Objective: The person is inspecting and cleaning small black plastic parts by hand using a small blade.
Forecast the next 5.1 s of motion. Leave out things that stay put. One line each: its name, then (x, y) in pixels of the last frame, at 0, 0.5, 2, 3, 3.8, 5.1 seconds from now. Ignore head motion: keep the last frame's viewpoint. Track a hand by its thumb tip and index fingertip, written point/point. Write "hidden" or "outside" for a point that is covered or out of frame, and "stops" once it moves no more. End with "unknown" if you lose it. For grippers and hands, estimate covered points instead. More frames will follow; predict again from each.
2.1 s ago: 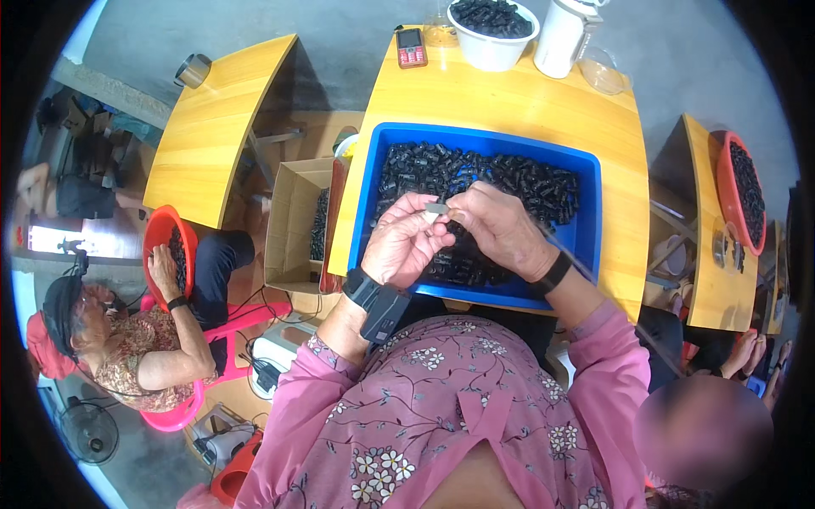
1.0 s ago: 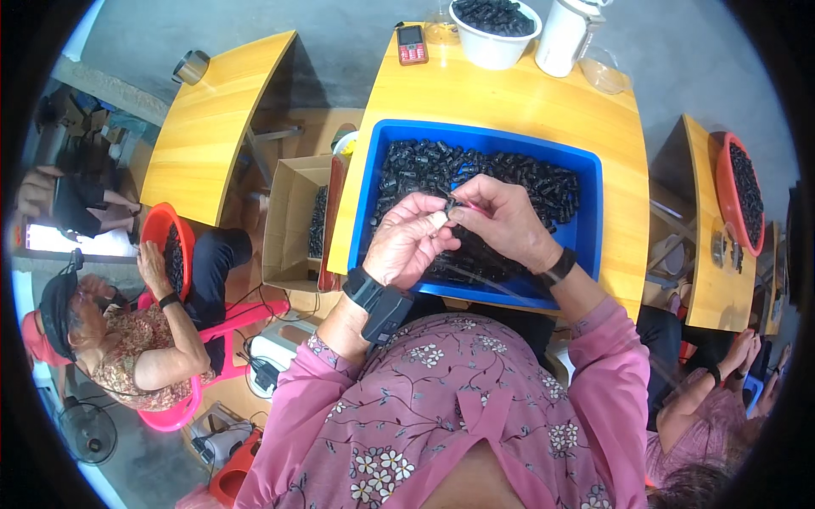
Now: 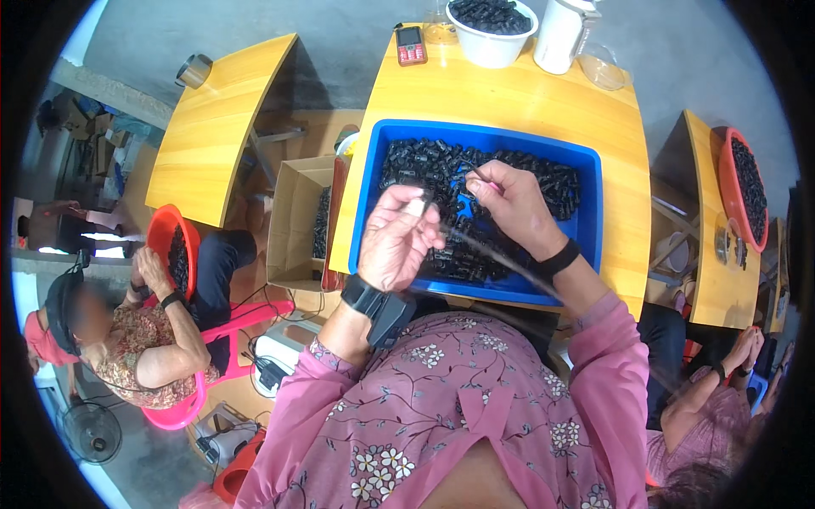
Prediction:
small blade with pink handle: (484, 179) (454, 211) (469, 196) (479, 188) (475, 196) (469, 201)
small black plastic part: (425, 201) (289, 221) hidden hidden hidden hidden
left hand: (413, 202)/(418, 193) (280, 223)/(285, 222) (435, 199)/(443, 189) (435, 204)/(449, 197) stops
right hand: (471, 187)/(476, 188) (462, 221)/(459, 211) (460, 211)/(464, 202) (467, 204)/(465, 194) (458, 221)/(456, 194) (459, 216)/(455, 200)

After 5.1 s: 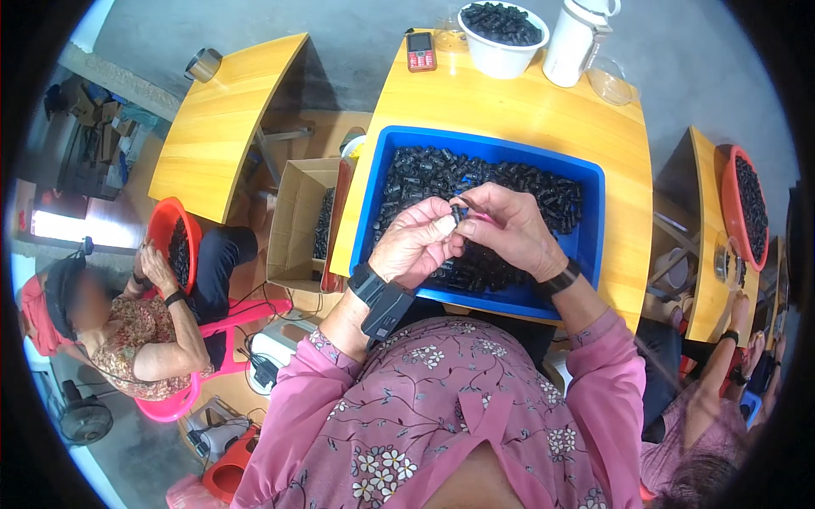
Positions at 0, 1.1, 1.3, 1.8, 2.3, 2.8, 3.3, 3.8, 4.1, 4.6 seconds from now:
small blade with pink handle: (472, 213) (457, 208) (451, 211) (449, 213) (449, 213) (449, 215) (449, 214) (453, 206) (464, 198) (460, 210)
small black plastic part: (458, 214) (449, 206) (447, 204) (447, 203) (447, 203) (445, 204) (443, 204) (436, 210) (438, 207) (449, 219)
left hand: (443, 215)/(450, 212) (436, 207)/(443, 203) (434, 209)/(439, 202) (435, 211)/(438, 200) (434, 211)/(437, 200) (429, 213)/(436, 200) (428, 212)/(433, 201) (423, 211)/(429, 204) (429, 210)/(436, 202) (435, 211)/(444, 213)
right hand: (462, 227)/(459, 211) (469, 216)/(464, 209) (465, 221)/(462, 213) (465, 223)/(464, 209) (463, 223)/(460, 210) (464, 223)/(455, 209) (465, 223)/(458, 210) (468, 218)/(464, 202) (471, 212)/(470, 196) (455, 221)/(456, 212)

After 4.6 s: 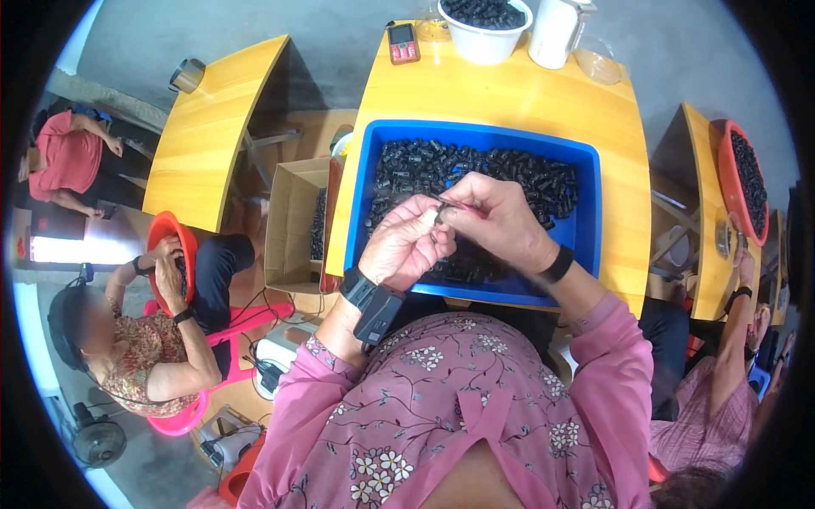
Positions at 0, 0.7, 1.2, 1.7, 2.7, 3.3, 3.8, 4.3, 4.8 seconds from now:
small blade with pink handle: (451, 204) (458, 196) (456, 193) (455, 209) (453, 222) (471, 184) (474, 180) (466, 188) (458, 188)
small black plastic part: (441, 214) (444, 219) (446, 220) (378, 202) hidden hidden hidden hidden hidden
small black plastic part: hidden hidden hidden hidden hidden (457, 218) (442, 200) (449, 206) (442, 200)
left hand: (426, 207)/(435, 208) (434, 209)/(437, 214) (434, 210)/(437, 214) (366, 204)/(379, 184) (296, 212)/(296, 198) (438, 205)/(438, 198) (430, 203)/(439, 202) (438, 204)/(449, 205) (431, 201)/(442, 199)
right hand: (446, 216)/(447, 206) (454, 209)/(456, 210) (454, 210)/(454, 211) (461, 220)/(460, 209) (456, 229)/(463, 221) (458, 203)/(465, 206) (458, 199)/(460, 189) (460, 203)/(462, 198) (468, 194)/(461, 190)

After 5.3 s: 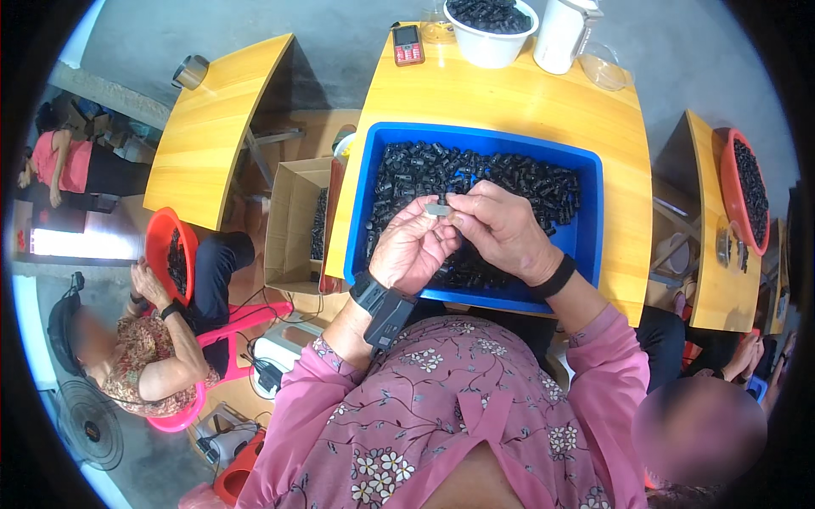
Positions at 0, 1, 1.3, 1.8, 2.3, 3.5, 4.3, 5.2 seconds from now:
small blade with pink handle: (442, 210) (441, 214) (441, 215) (441, 216) (439, 215) (436, 213) (453, 188) (469, 196)

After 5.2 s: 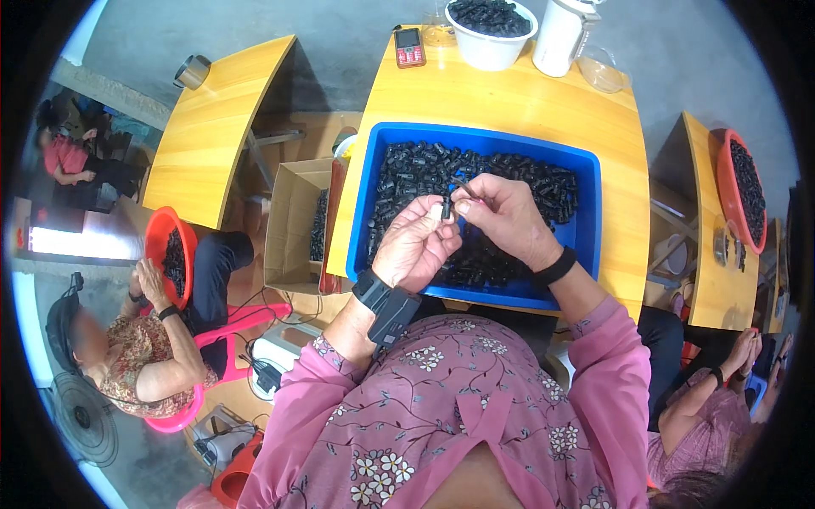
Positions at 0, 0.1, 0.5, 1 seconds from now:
small blade with pink handle: (470, 193) (468, 196) (464, 206) (442, 210)

